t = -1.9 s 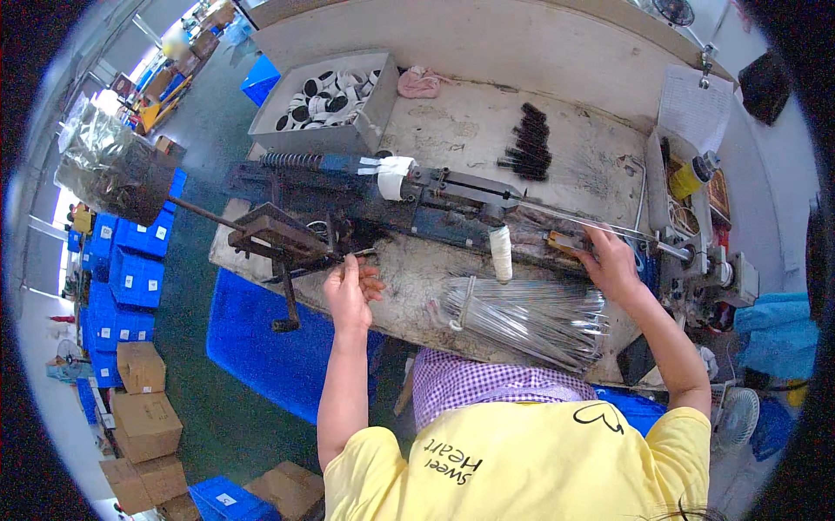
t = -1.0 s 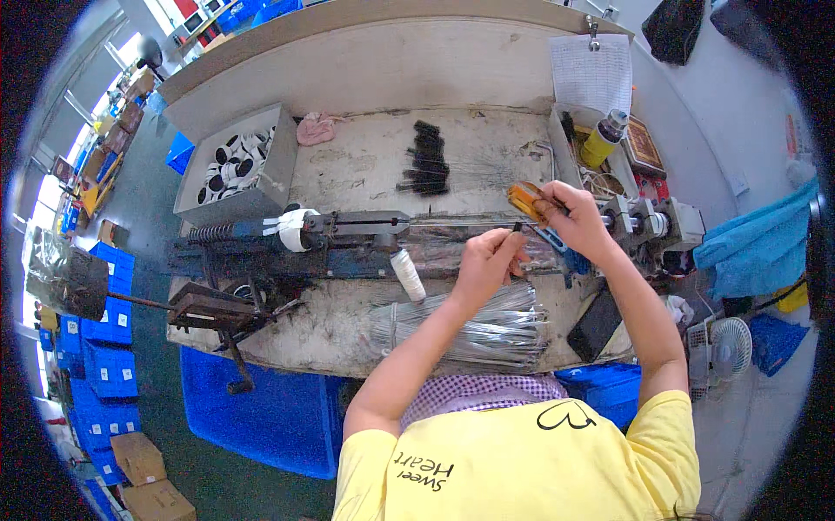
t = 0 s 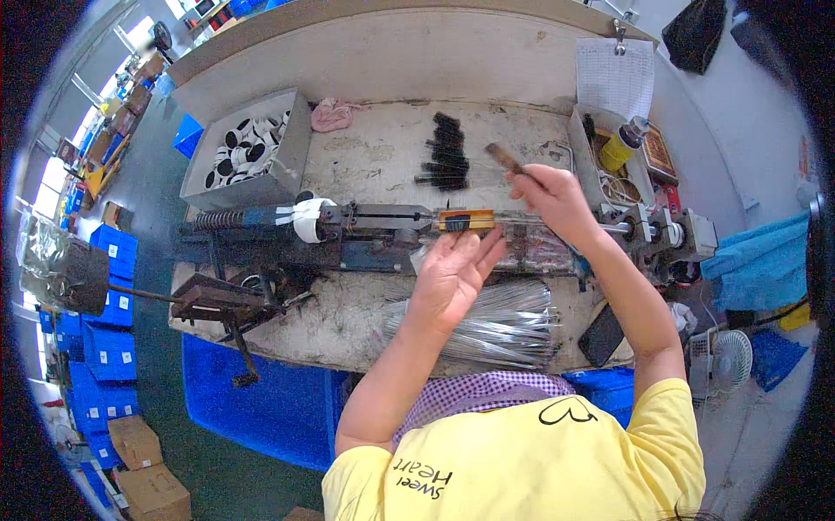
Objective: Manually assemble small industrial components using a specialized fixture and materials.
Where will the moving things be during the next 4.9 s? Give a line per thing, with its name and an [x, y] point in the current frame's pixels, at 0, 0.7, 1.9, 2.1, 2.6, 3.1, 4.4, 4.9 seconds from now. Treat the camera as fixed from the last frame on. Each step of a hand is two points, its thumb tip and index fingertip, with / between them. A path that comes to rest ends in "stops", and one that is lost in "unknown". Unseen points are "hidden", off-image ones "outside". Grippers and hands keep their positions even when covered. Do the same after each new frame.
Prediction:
short steel ruler: [509, 162] [471, 227] [484, 225] [490, 221] [487, 223] [483, 223] [499, 227] [642, 113]
orange grooved bristle holder: [466, 220] [465, 219] [464, 219] [464, 220] [466, 219] [464, 219] [464, 223] [475, 244]
left hand: [472, 235]/[475, 218] [477, 250]/[463, 216] [473, 248]/[460, 216] [471, 250]/[458, 217] [472, 251]/[459, 219] [471, 247]/[460, 216] [470, 252]/[453, 216] [479, 288]/[465, 262]
right hand: [513, 189]/[509, 194] [486, 240]/[484, 231] [507, 230]/[499, 222] [517, 232]/[511, 224] [515, 232]/[508, 223] [504, 232]/[498, 222] [520, 248]/[515, 231] [632, 122]/[646, 103]

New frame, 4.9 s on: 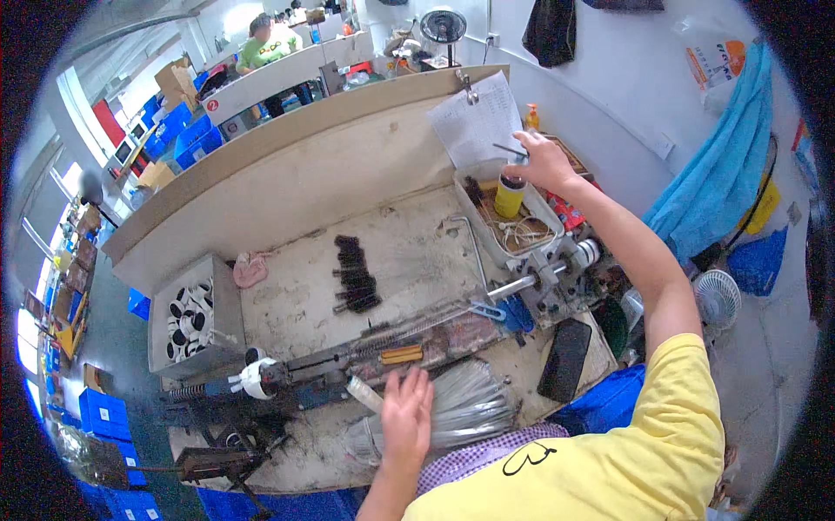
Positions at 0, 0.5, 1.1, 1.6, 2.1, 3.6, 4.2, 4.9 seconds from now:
water bottle with yellow sleeve: [509, 195] [507, 195] [502, 193] [434, 362] [430, 446] [421, 507] outside outside
silver bottle cap with blue strap: [517, 165] [515, 168] [529, 152] [460, 306] [454, 429] [513, 385] [525, 395] [513, 403]
short steel ruler: [510, 151] [502, 156] [525, 126] [482, 320] [529, 464] [567, 353] [563, 363] [545, 370]
left hand: [416, 389]/[400, 369] [428, 412]/[420, 389] [495, 345]/[439, 280] [470, 362]/[418, 325] [477, 427]/[437, 379] outside/[402, 463] [438, 513]/[389, 490] [387, 493]/outside
right hand: [503, 167]/[511, 139] [504, 181]/[515, 165] [518, 167]/[526, 149] [463, 364]/[456, 297] [522, 419]/[427, 460] [536, 407]/[497, 353] [526, 417]/[512, 372] [520, 421]/[502, 381]

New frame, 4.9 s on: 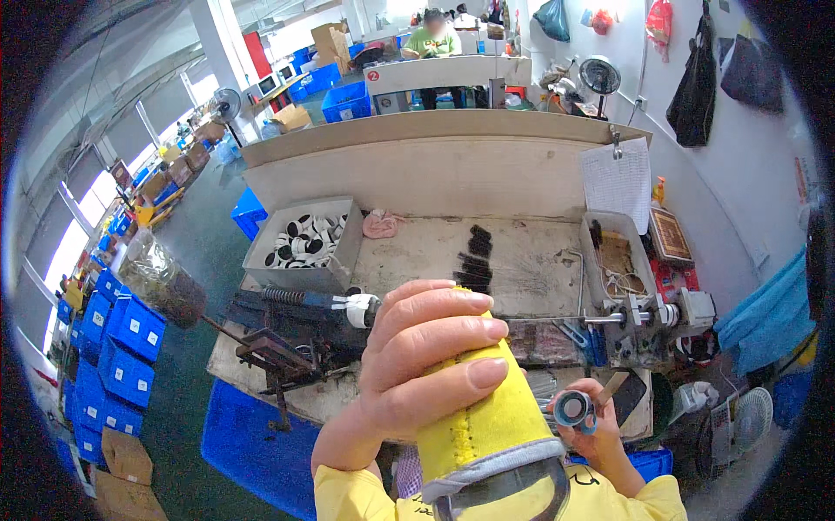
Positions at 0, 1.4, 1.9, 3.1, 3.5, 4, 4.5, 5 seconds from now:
water bottle with yellow sleeve: [483, 423] [481, 416] [482, 424] [492, 412] [499, 411] [497, 405] [494, 412] [495, 413]
left hand: [509, 382]/[499, 365] [513, 395]/[482, 338] [518, 384]/[485, 363] [537, 365]/[511, 357] [528, 383]/[508, 332] [529, 378]/[500, 318] [526, 384]/[501, 336] [535, 378]/[502, 338]
right hand: [575, 422]/[573, 386] [573, 420]/[559, 386] [572, 420]/[558, 387] [565, 417]/[553, 391] [562, 415]/[552, 388] [560, 416]/[552, 391] stops

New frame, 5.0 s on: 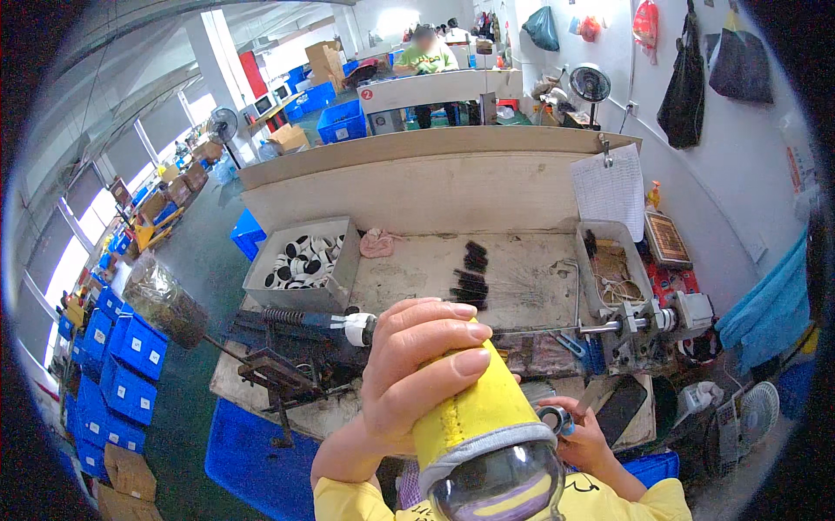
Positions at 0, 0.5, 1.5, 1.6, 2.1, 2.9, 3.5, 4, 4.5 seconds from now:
water bottle with yellow sleeve: [480, 425] [477, 424] [468, 422] [467, 422] [469, 421] [473, 420] [526, 387] [528, 387] [535, 389]
silver bottle cap with blue strap: [556, 421] [553, 422] [555, 423] [555, 423] [554, 423] [552, 425] [605, 359] [566, 375] [569, 371]
short steel ruler: [595, 395] [594, 396] [589, 401] [588, 401] [589, 399] [586, 402] [658, 385] [595, 416] [581, 383]
left hand: [521, 390]/[482, 355] [518, 378]/[475, 363] [518, 371]/[471, 363] [517, 371]/[470, 363] unknown
right hand: [559, 427]/[543, 404] [557, 427]/[544, 403] [549, 435]/[544, 405] [548, 435]/[543, 406] [551, 433]/[542, 405] [543, 441]/[541, 407] [610, 394]/[605, 334] [600, 394]/[557, 356] [575, 412]/[586, 347]

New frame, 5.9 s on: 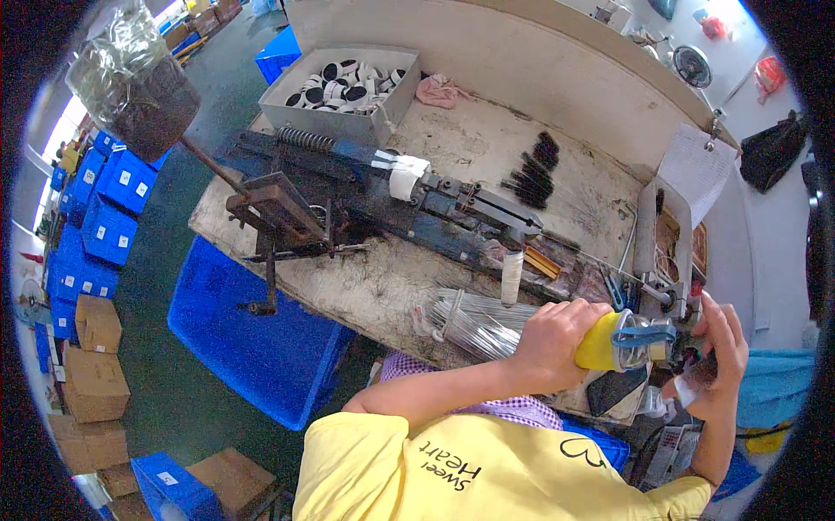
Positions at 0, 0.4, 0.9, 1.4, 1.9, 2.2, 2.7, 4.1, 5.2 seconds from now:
water bottle with yellow sleeve: [608, 343] [617, 348] [610, 359] [705, 230] [677, 228] stops
silver bottle cap with blue strap: [660, 341] [669, 348] [648, 378] [721, 234] [689, 222] [692, 220] [700, 218] stops
short steel ruler: [694, 382] [669, 373] [652, 416] [719, 231] [689, 211] [688, 221] [576, 351] [707, 325] [616, 261]
left hand: [593, 364]/[608, 310] [595, 365]/[615, 313] [596, 372]/[626, 329] [579, 338]/[599, 300] [488, 335]/[497, 324] [483, 341]/[491, 331] [333, 304]/[273, 303] [448, 302]/[430, 265] [554, 209]/[563, 211]
right hand: [657, 378]/[696, 296] [644, 380]/[668, 330] [643, 397]/[662, 348] [716, 233]/[728, 229] [684, 218]/[697, 225] [683, 221]/[697, 218] [596, 347]/[591, 332] [693, 319]/[697, 315] [635, 271]/[635, 261]

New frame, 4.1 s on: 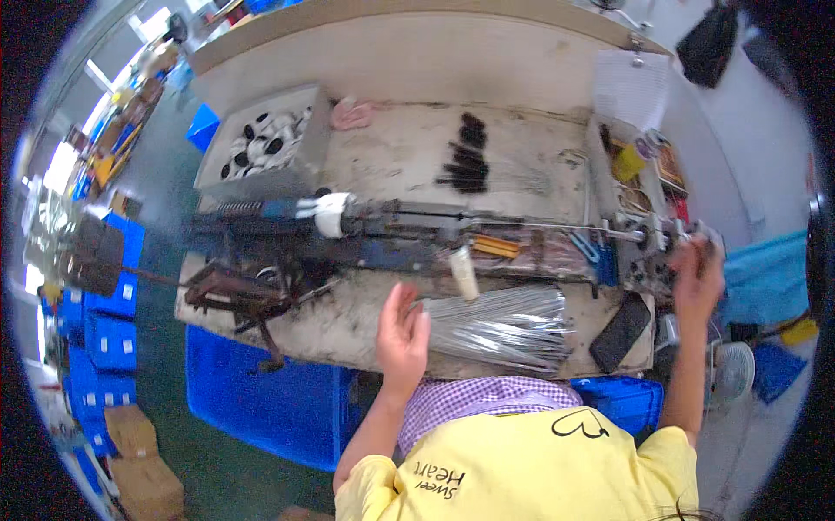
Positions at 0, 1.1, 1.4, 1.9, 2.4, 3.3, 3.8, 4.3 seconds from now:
short steel ruler: [698, 250] [576, 218] [582, 236] [465, 224] [462, 219] [510, 244] [584, 196] [497, 204]
orange grooved bristle holder: [496, 246] [496, 246] [496, 246] [496, 246] [496, 246] [505, 255] [566, 204] [492, 224]
white-wrapped lever handle: [463, 272] [463, 272] [463, 272] [463, 272] [447, 264] stops
tuft of black bristles: hidden hidden hidden hidden hidden hidden [548, 235] [482, 224]
left hand: [418, 313]/[391, 284] [486, 191]/[501, 187] [474, 205]/[496, 210] [440, 265]/[468, 269] [468, 269]/[450, 252] [320, 291]/[332, 293] [539, 239]/[547, 248] [484, 228]/[495, 239]
right hand: [681, 249]/[684, 244] [601, 220]/[597, 210] [589, 233]/[582, 222] [482, 231]/[476, 220] [482, 231]/[477, 217] [526, 260]/[524, 250] [582, 206]/[584, 204] [514, 216]/[519, 210]

